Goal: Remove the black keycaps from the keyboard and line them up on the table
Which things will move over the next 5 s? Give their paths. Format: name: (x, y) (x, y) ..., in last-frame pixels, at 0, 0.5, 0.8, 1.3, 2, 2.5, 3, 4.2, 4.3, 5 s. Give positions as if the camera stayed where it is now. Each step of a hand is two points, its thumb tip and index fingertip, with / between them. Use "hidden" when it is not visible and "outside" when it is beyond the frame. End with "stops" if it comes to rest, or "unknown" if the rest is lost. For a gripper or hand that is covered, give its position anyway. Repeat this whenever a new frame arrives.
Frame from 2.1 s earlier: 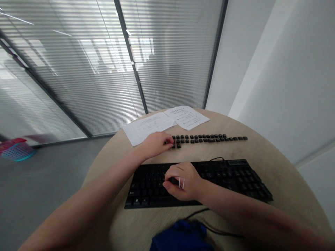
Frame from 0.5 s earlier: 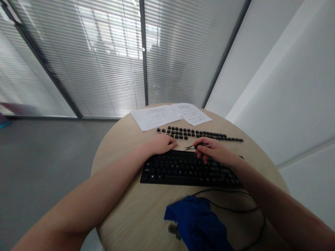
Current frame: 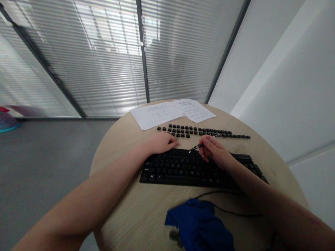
wire keycap puller with black handle: (202, 145) (198, 152) (196, 152) (193, 156) (192, 159) (198, 152) (198, 152) (196, 160) stops
black keycap: hidden hidden hidden hidden (182, 166) (185, 157) (187, 154) (190, 134) stops
left hand: (178, 144)/(171, 148) (178, 155)/(183, 156) (178, 155)/(182, 157) (179, 157)/(183, 159) (179, 157)/(184, 158) (178, 156)/(182, 157) (184, 156)/(186, 155) (189, 136)/(191, 137) (191, 136)/(192, 137) (189, 137)/(189, 136)
right hand: (201, 139)/(200, 146) (196, 145)/(195, 153) (194, 146)/(195, 154) (189, 152)/(191, 159) (187, 163)/(189, 167) (197, 149)/(196, 156) (195, 149)/(195, 154) (187, 159)/(187, 162) stops

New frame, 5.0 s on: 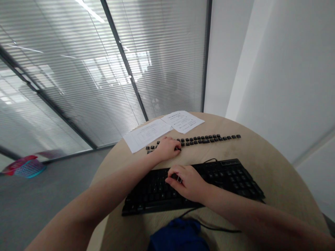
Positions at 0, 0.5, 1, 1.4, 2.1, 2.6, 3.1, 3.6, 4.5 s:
wire keycap puller with black handle: (175, 177) (174, 177) (175, 176) (178, 170) (178, 173) (176, 176) (178, 172) (178, 167) (178, 167)
black keycap: hidden hidden hidden hidden hidden hidden (162, 179) (159, 174) (162, 172)
left hand: (178, 151)/(179, 149) (177, 149)/(178, 148) (168, 167)/(170, 171) (168, 174)/(170, 174) (168, 174)/(172, 172) (169, 174)/(172, 172) (168, 174)/(172, 173) (166, 171)/(171, 166) (164, 173)/(167, 170)
right hand: (164, 180)/(168, 180) (164, 180)/(167, 180) (168, 179)/(170, 181) (172, 163)/(177, 172) (173, 171)/(178, 178) (171, 180)/(175, 185) (174, 170)/(178, 177) (176, 162)/(180, 168) (174, 167)/(175, 172)

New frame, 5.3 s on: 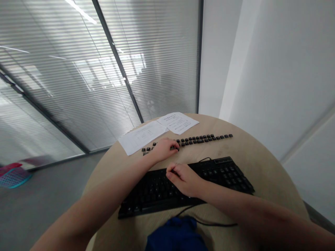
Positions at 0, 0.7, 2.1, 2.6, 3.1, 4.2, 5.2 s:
wire keycap puller with black handle: (172, 172) (173, 174) (178, 164) (177, 170) (176, 174) stops
left hand: (176, 151)/(178, 149) (178, 151)/(178, 150) (165, 173)/(171, 172) (163, 175)/(170, 177) stops
right hand: (166, 174)/(168, 179) (164, 177)/(167, 181) (174, 157)/(179, 163) (172, 166)/(176, 173) (171, 173)/(174, 180) (172, 178)/(175, 183) (173, 174)/(177, 181)

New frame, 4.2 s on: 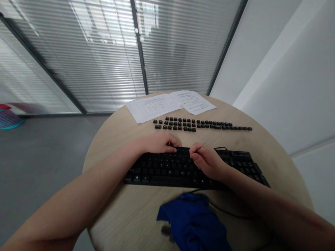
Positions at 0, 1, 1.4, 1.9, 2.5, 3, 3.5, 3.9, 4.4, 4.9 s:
wire keycap puller with black handle: (195, 153) (195, 153) (195, 153) (197, 147) (196, 146) (197, 148) (188, 161) (186, 164) (186, 164) (191, 160)
black keycap: hidden hidden (185, 158) (185, 154) (182, 146) (176, 138) (197, 127) (197, 128) stops
left hand: (175, 151)/(180, 152) (175, 151)/(180, 151) (175, 151)/(180, 152) (176, 150)/(180, 147) (179, 148)/(181, 147) (175, 140)/(175, 139) (195, 129)/(197, 129) (196, 130)/(197, 130) (195, 128)/(196, 126) (179, 139)/(180, 138)
right hand: (189, 154)/(192, 160) (194, 151)/(192, 159) (195, 149)/(194, 157) (200, 140)/(198, 148) (195, 145)/(193, 152) (189, 148)/(189, 154) (180, 166)/(182, 164) (176, 170)/(179, 165) (177, 169)/(179, 164) (182, 164)/(182, 163)

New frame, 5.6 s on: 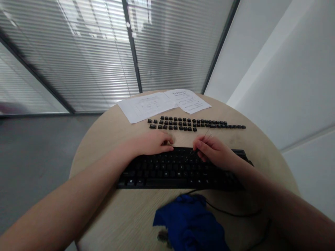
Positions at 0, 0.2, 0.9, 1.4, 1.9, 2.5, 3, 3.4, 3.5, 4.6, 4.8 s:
wire keycap puller with black handle: (197, 148) (196, 149) (193, 157) (196, 154) (197, 154) (198, 147) (196, 152) (196, 151) (196, 153) (186, 165) (186, 165)
black keycap: hidden hidden hidden (186, 160) (186, 158) (183, 150) (180, 149) (172, 146) (171, 142) (196, 126) (195, 125)
left hand: (172, 149)/(172, 147) (171, 152)/(172, 149) (171, 152)/(172, 150) (171, 152)/(172, 149) (172, 152)/(172, 150) (177, 148)/(179, 145) (176, 152)/(180, 152) (170, 149)/(175, 146) (169, 143)/(173, 140) (196, 129)/(198, 128) (196, 130)/(197, 129)
right hand: (192, 142)/(195, 151) (191, 143)/(194, 152) (185, 161)/(189, 166) (194, 149)/(193, 158) (201, 144)/(197, 153) (197, 145)/(194, 152) (191, 151)/(188, 156) (190, 150)/(189, 157) (187, 153)/(188, 160) (175, 174)/(178, 167) (175, 174)/(178, 167)

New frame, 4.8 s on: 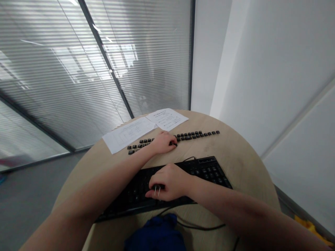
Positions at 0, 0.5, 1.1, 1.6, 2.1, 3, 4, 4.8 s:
wire keycap puller with black handle: (158, 187) (159, 187) (162, 164) (160, 155) (171, 164) (171, 174) (172, 175) (176, 163)
black keycap: hidden hidden hidden hidden hidden hidden (164, 181) (164, 171)
left hand: (175, 147)/(175, 145) (160, 138)/(159, 141) (152, 172)/(153, 170) (153, 174)/(154, 173) stops
right hand: (144, 199)/(151, 191) (145, 198)/(153, 191) (156, 163)/(160, 169) (155, 162)/(157, 157) (169, 158)/(175, 165) (167, 170)/(173, 178) (168, 171)/(171, 178) (175, 161)/(177, 168)

